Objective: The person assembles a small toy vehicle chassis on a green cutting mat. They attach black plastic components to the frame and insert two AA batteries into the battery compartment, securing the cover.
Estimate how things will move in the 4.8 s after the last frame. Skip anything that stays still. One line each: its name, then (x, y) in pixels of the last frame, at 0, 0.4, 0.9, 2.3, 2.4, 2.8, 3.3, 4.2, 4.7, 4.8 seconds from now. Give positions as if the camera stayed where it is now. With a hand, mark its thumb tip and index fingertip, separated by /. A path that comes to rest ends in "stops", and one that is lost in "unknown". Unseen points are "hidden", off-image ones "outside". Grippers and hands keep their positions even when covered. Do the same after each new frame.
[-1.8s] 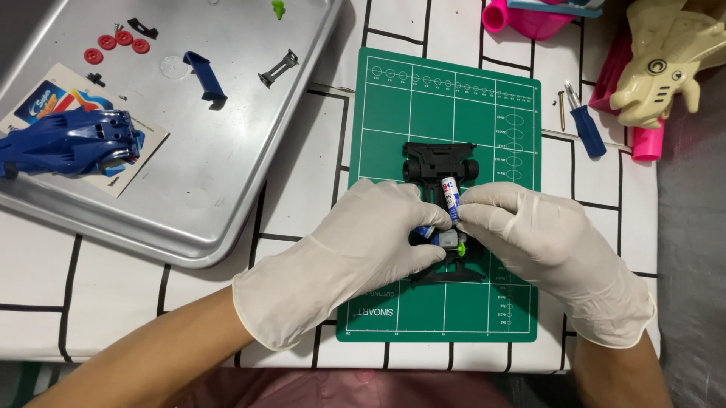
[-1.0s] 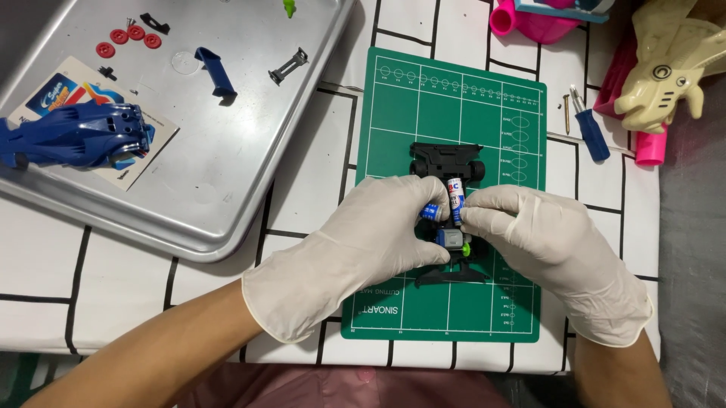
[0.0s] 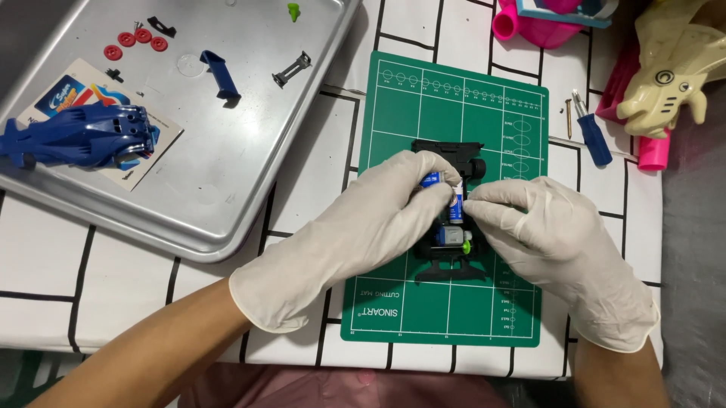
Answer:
black toy car chassis: (448, 211) (481, 213) (481, 213) (481, 213) (481, 213) (481, 213) (461, 207) (451, 218) stops
blue and white AA battery: (456, 203) (474, 203) (474, 203) hidden hidden hidden hidden hidden hidden hidden
blue and white AA battery: (430, 180) (449, 186) (503, 184) (474, 196) (471, 191) (470, 184) (460, 200) (446, 202) stops
left hand: (449, 184)/(458, 193) (461, 199)/(475, 142) (458, 154)/(461, 119) (473, 210)/(476, 200) (472, 206)/(476, 203) (470, 201)/(475, 194) (433, 188)/(443, 129) (426, 208)/(438, 155) stops
right hand: (476, 211)/(463, 205) (481, 208)/(493, 180) (525, 180)/(543, 167) (478, 199)/(499, 179) (471, 213)/(491, 177) (459, 213)/(479, 175) (457, 223)/(465, 188) (448, 217)/(448, 205) (450, 218)/(443, 214) (449, 219)/(443, 213)

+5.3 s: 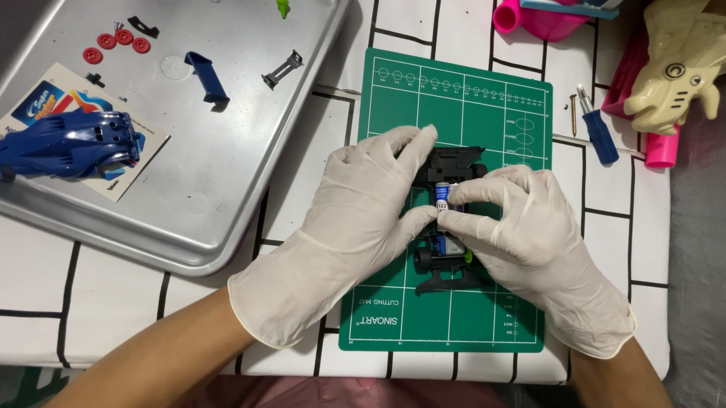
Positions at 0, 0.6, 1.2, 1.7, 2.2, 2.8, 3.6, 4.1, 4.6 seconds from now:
black toy car chassis: (446, 229) (457, 223) (470, 226) (462, 222) (445, 219) (443, 228) (446, 236) stops
blue and white AA battery: hidden (464, 207) (479, 218) (472, 213) (453, 207) (449, 214) (451, 224) (464, 236) (469, 234)
blue and white AA battery: (442, 204) (448, 207) (461, 215) (455, 211) (438, 207) (435, 213) (437, 227) (426, 229) (415, 232)
left hand: (436, 217)/(432, 132) (453, 226)/(428, 147) (464, 233)/(450, 162) (459, 231)/(448, 146) (445, 221)/(433, 142) (446, 229)/(421, 148) (441, 241)/(442, 188) (423, 240)/(435, 224) (418, 263)/(411, 233)
right hand: (440, 223)/(436, 213) (454, 228)/(500, 120) (458, 240)/(518, 128) (456, 237)/(508, 127) (456, 237)/(468, 156) (458, 201)/(455, 169) (452, 245)/(455, 195) (485, 239)/(455, 228) (463, 255)/(472, 234)

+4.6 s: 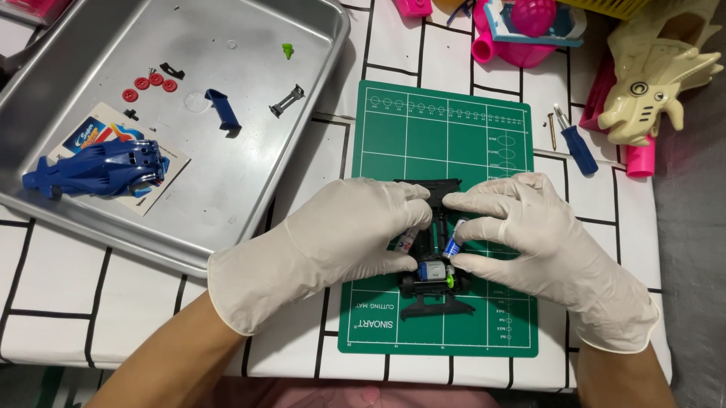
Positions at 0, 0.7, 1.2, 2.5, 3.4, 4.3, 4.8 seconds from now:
blue and white AA battery: (455, 241) (462, 244) (465, 234) hidden hidden hidden (480, 245)
blue and white AA battery: (405, 240) (397, 230) (394, 243) (390, 238) stops
left hand: (408, 269)/(401, 241) (401, 256)/(399, 216) (404, 218)/(419, 164) (416, 231)/(422, 177) (420, 230)/(418, 183) (414, 235)/(420, 191) (417, 236)/(418, 194)
right hand: (451, 261)/(458, 241) (465, 254)/(471, 238) (463, 233)/(484, 231) (433, 193)/(439, 200) (423, 204)/(437, 194) (420, 214)/(445, 208) (422, 220)/(447, 211)

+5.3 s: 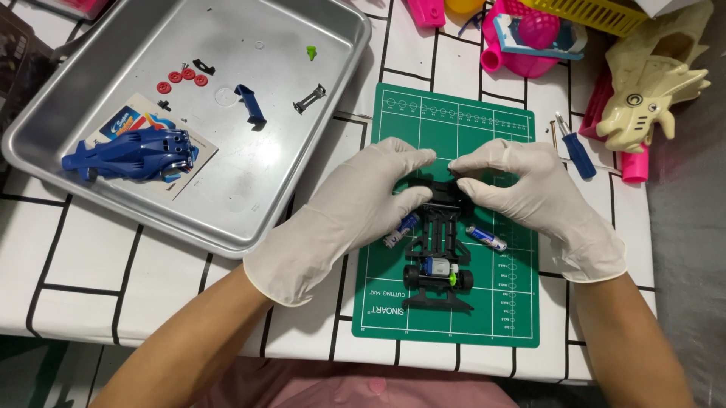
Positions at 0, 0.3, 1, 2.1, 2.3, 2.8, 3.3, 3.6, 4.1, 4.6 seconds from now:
flat black plastic cover: (456, 176) (463, 172) (471, 159) (482, 150) stops
tiny black plastic switch piece: (165, 105) (165, 105) hidden (457, 193) (460, 193) hidden hidden hidden hidden hidden
left hand: (426, 194)/(433, 155) (356, 129)/(364, 93) (150, 103)/(164, 102) (450, 196)/(451, 198) (455, 198)/(459, 201) (436, 217)/(441, 193) (429, 225)/(440, 186) (429, 225)/(437, 185) (429, 228)/(435, 187) (430, 217)/(432, 189)
right hand: (458, 188)/(452, 170) (470, 179)/(465, 158) (477, 167)/(475, 153) (461, 194)/(468, 190) (464, 195)/(465, 187) (472, 200)/(467, 195) (454, 213)/(449, 208) (450, 212)/(447, 207) (446, 205)/(447, 206) (443, 211)/(445, 204)

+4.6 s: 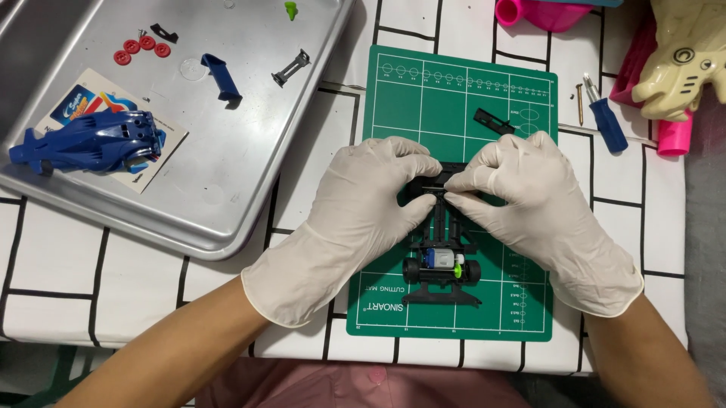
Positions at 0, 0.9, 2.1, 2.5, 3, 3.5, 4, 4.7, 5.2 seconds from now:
flat black plastic cover: (493, 121) (493, 121) (496, 117) (469, 175) (453, 181) (449, 178) (444, 178) (443, 178) (448, 183)
left hand: (433, 202)/(436, 169) (432, 193)/(430, 168) (422, 150)/(429, 129) (458, 168)/(443, 174) (440, 188)/(450, 165) (432, 183)/(443, 161) (431, 184)/(429, 176) (422, 180)/(438, 175) (429, 165)/(426, 150)
right hand: (448, 194)/(451, 186) (447, 196)/(456, 194) (517, 122)/(511, 115) (488, 180)/(481, 167) (464, 199)/(458, 181) (461, 195)/(457, 193) (459, 184)/(448, 184) (473, 167)/(472, 198) (497, 199)/(493, 191)

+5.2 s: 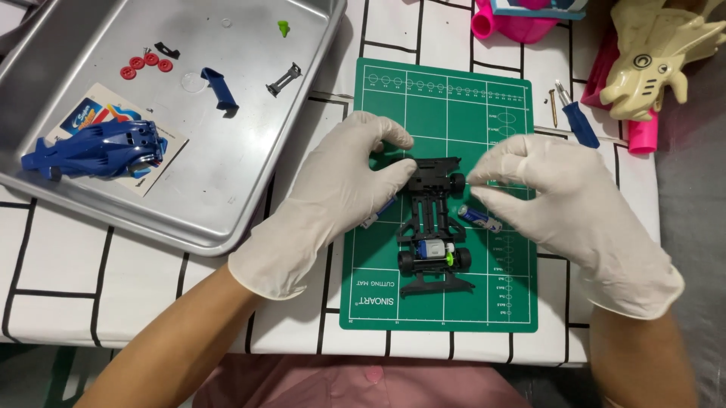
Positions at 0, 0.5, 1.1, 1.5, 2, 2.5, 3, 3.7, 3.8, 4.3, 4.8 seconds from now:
black toy car chassis: (431, 223) (431, 222) (431, 222) (431, 222) (430, 219) (426, 221) (426, 218) (433, 203) stops
blue and white AA battery: (480, 219) (474, 215) (465, 200) (462, 202) (438, 204) (433, 208) (430, 203) (435, 186) stops
blue and white AA battery: (380, 211) (373, 194) (404, 189) (402, 187) (399, 191) (395, 201) (390, 198) (385, 193) stops
flat black plastic cover: (429, 181) (430, 181) (430, 181) (430, 181) (429, 176) (424, 178) (423, 176) (420, 164) stops
left hand: (411, 165)/(408, 152) (363, 205)/(368, 189) (403, 204)/(414, 182) (404, 199)/(414, 181) (398, 204)/(407, 140) (393, 214)/(401, 149) (391, 214)/(400, 150) (387, 210)/(389, 178) (386, 210)/(387, 185) (385, 210)/(389, 182) (379, 209)/(383, 176)
right hand: (475, 195)/(471, 187) (482, 227)/(475, 203) (470, 215)/(453, 188) (464, 214)/(457, 190) (452, 223)/(462, 217) (450, 237)/(440, 212) (446, 231)/(439, 212) (484, 198)/(440, 188) (471, 213)/(439, 195) (489, 213)/(441, 194) (484, 204)/(448, 194)

